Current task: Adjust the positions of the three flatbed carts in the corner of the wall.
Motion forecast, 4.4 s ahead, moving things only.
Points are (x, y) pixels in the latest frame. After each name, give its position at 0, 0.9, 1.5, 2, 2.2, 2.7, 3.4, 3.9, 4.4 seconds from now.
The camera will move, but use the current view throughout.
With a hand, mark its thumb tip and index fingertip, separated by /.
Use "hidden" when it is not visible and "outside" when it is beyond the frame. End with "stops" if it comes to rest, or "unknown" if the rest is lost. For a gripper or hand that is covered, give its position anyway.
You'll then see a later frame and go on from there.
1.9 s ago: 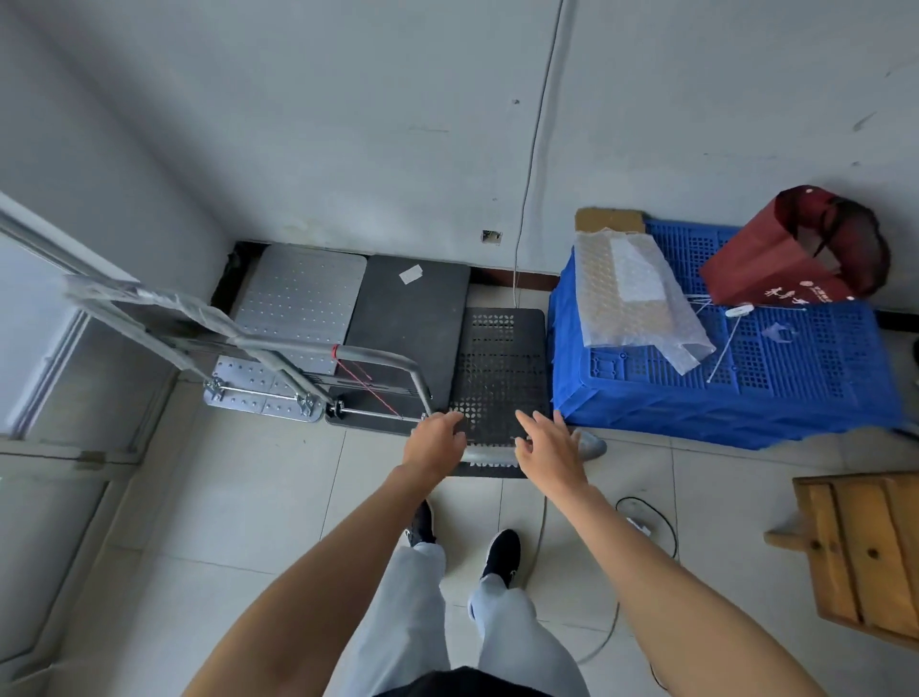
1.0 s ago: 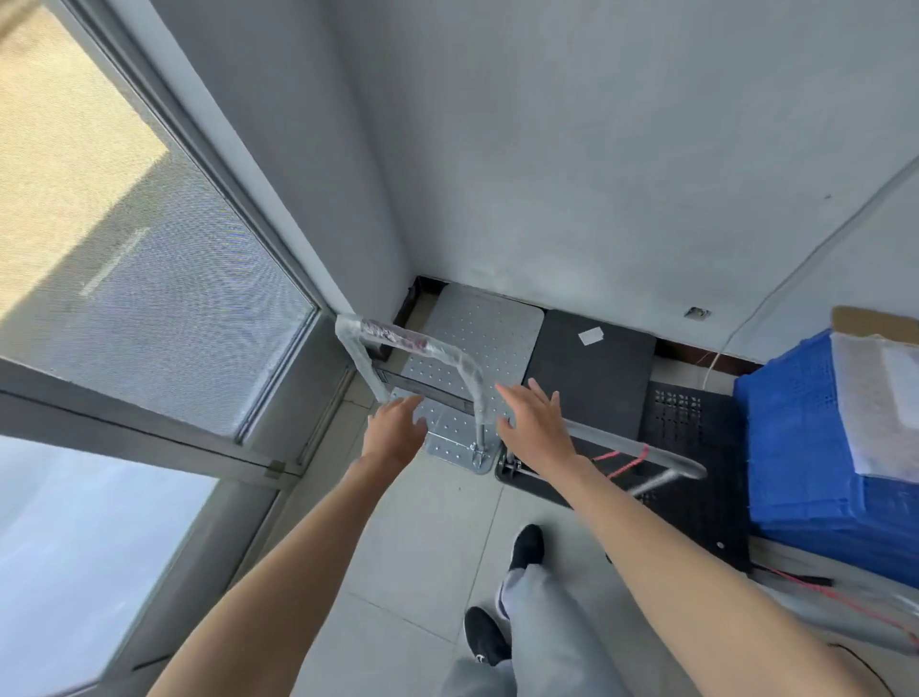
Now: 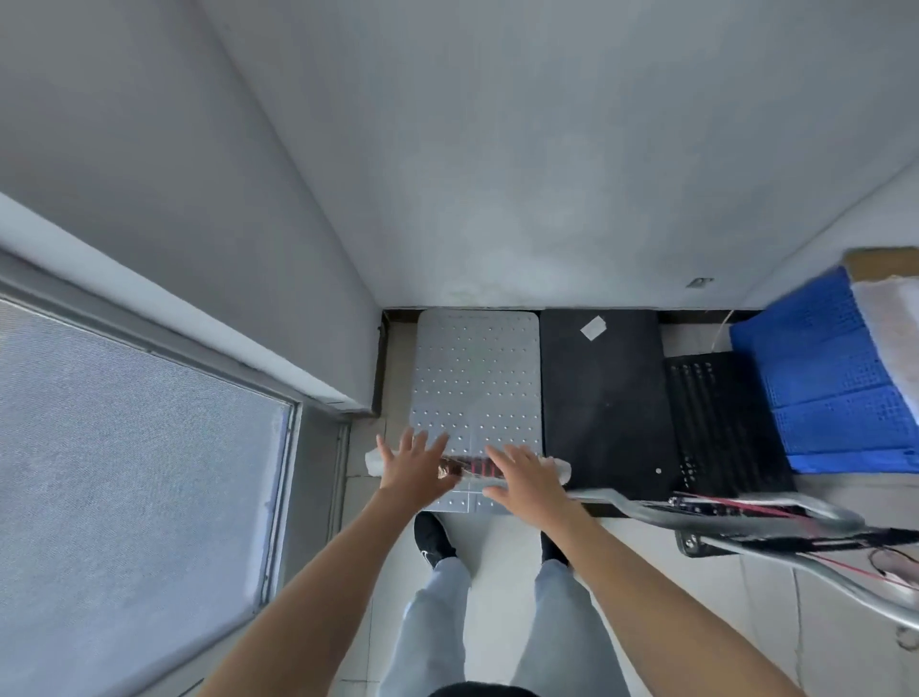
silver metal flatbed cart: (477, 402) (466, 408) (442, 406) stops
black flatbed cart with white sticker: (609, 402) (609, 402) (609, 402) (609, 402) (609, 402) (609, 402) (766, 465) (730, 446) (687, 460)
left hand: (458, 476)/(445, 434) (383, 490)/(403, 466) (361, 503)/(375, 478) (375, 479)/(373, 449) (416, 469)/(408, 427) (652, 519)/(628, 475) (761, 549)/(736, 510) (746, 538)/(723, 534) (702, 553)/(677, 549)
right hand: (486, 490)/(490, 446) (476, 513)/(453, 477) (449, 503)/(424, 474) (424, 492)/(411, 459) (433, 480)/(434, 434) (675, 514)/(663, 472) (789, 554)/(783, 509) (774, 548)/(767, 525) (730, 561)/(721, 536)

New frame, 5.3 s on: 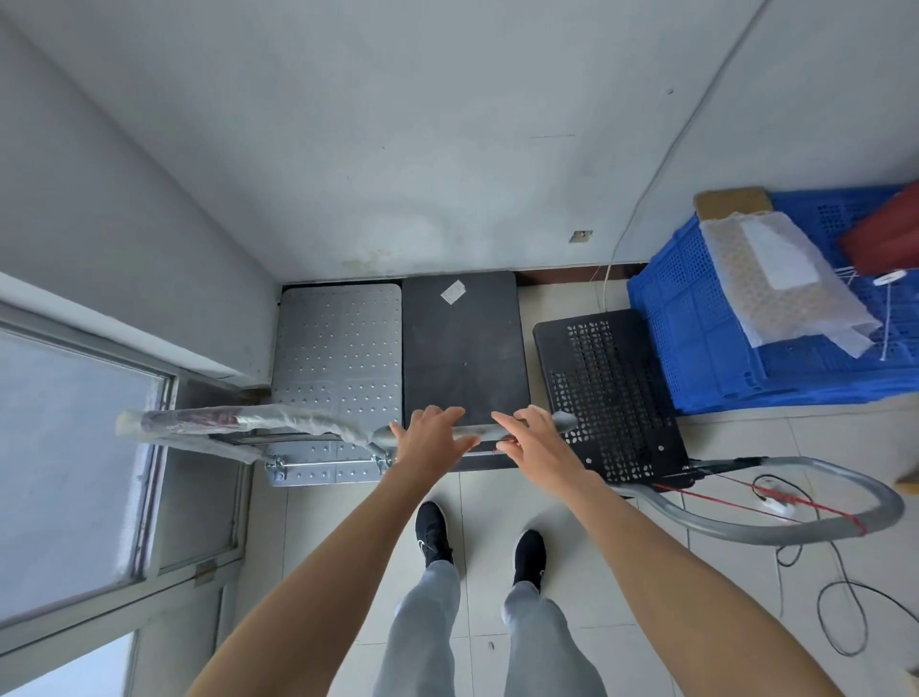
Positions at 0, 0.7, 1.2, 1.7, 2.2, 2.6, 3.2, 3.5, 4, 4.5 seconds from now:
black flatbed cart with white sticker: (465, 366) (465, 367) (465, 367) (465, 367) (465, 367) (465, 367) (564, 358) (518, 359) (515, 343) (523, 345)
black perforated flatbed cart: (609, 395) (609, 395) (710, 409) (663, 359) (650, 326) (655, 331) (634, 339) (615, 343) (610, 334) (616, 335)
left hand: (476, 436)/(462, 412) (781, 512)/(745, 485) (850, 538)/(834, 541) (760, 456)/(742, 456) (725, 399)/(709, 402) (735, 411)/(712, 405) (607, 416)/(569, 391) (552, 439)/(527, 420) (547, 458)/(531, 446) (549, 430)/(531, 415)
right hand: (502, 445)/(497, 416) (821, 528)/(807, 487) (854, 540)/(840, 499) (778, 467)/(764, 426) (745, 420)/(735, 382) (751, 416)/(738, 388) (684, 401)/(670, 370) (656, 430)/(647, 402) (668, 417)/(644, 386) (656, 432)/(633, 398)

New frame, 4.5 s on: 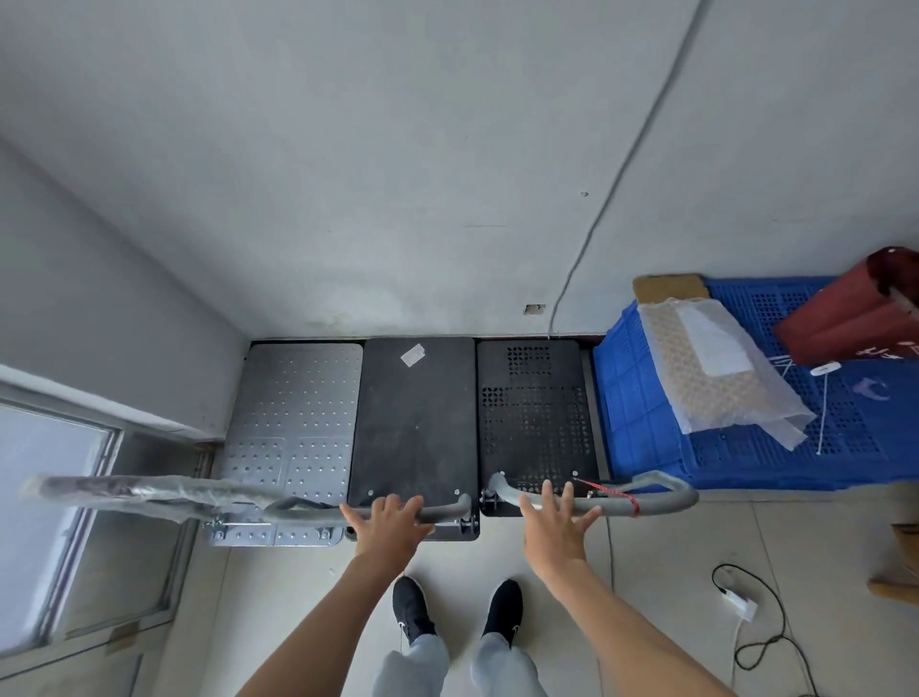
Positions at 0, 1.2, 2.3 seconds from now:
silver metal flatbed cart: (292, 437) (174, 434) (190, 440)
black flatbed cart with white sticker: (416, 431) (299, 431) (312, 443)
black perforated flatbed cart: (536, 417) (472, 421) (472, 421)
left hand: (430, 522)/(419, 504) (191, 529)/(185, 476) (211, 509)/(213, 475)
right hand: (540, 529)/(524, 491) (287, 529)/(275, 491) (281, 533)/(306, 490)

